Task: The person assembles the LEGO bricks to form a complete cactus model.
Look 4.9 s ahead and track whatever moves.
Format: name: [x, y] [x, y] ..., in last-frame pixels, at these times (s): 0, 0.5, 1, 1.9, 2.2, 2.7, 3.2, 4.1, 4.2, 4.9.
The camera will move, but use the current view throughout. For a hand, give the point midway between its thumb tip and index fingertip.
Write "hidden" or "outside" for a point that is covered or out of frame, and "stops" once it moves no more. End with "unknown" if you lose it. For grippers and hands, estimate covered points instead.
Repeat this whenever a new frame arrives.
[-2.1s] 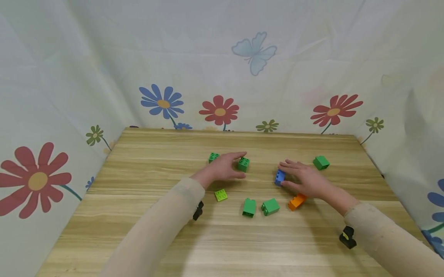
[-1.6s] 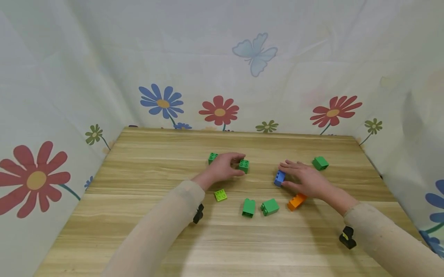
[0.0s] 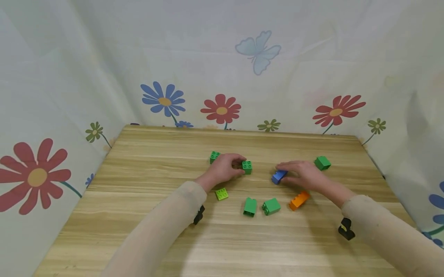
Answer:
long blue brick: [280, 176] [280, 175] [278, 168] [278, 175] [278, 175] [277, 172] [276, 175] [276, 174] [274, 172] [262, 160]
right hand: [274, 173] [274, 173] [271, 167] [273, 172] [274, 172] [273, 173] [272, 174] [271, 172] [270, 171] [257, 160]

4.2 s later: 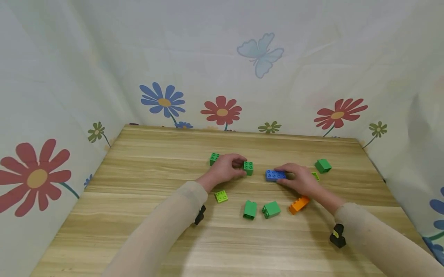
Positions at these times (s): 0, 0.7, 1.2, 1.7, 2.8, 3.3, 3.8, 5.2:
long blue brick: [275, 175] [263, 163] [258, 163] stops
right hand: [270, 174] [258, 163] [252, 163] stops

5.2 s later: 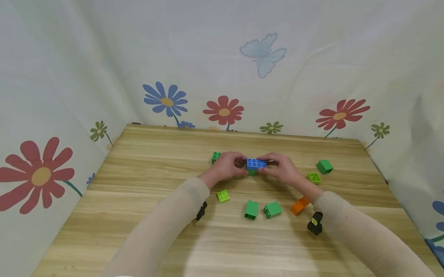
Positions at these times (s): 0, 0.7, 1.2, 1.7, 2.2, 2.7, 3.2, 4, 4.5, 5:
lime green square brick: [314, 178] [314, 178] [314, 178] [314, 178] [314, 178] [312, 178] [302, 172] [282, 170] stops
right hand: [253, 164] [253, 163] [270, 162] [290, 168] [298, 175] [300, 179] [292, 173] [277, 169] stops

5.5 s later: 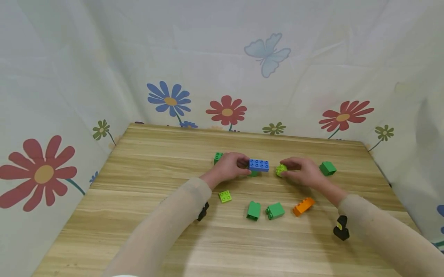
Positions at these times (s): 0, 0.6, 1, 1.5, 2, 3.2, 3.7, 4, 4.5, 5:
lime green square brick: [282, 170] [287, 173] [287, 173] [286, 173] [285, 169] [258, 159] [255, 160] stops
right hand: [275, 167] [281, 172] [281, 172] [278, 171] [277, 167] [251, 159] [248, 160] stops

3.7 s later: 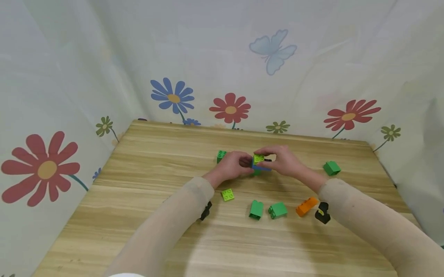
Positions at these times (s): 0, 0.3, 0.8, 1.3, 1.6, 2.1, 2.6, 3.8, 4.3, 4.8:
right hand: [251, 159] [251, 159] [250, 160] [250, 160] [252, 159] [258, 160] [272, 166] [300, 203] [300, 206] [297, 201]

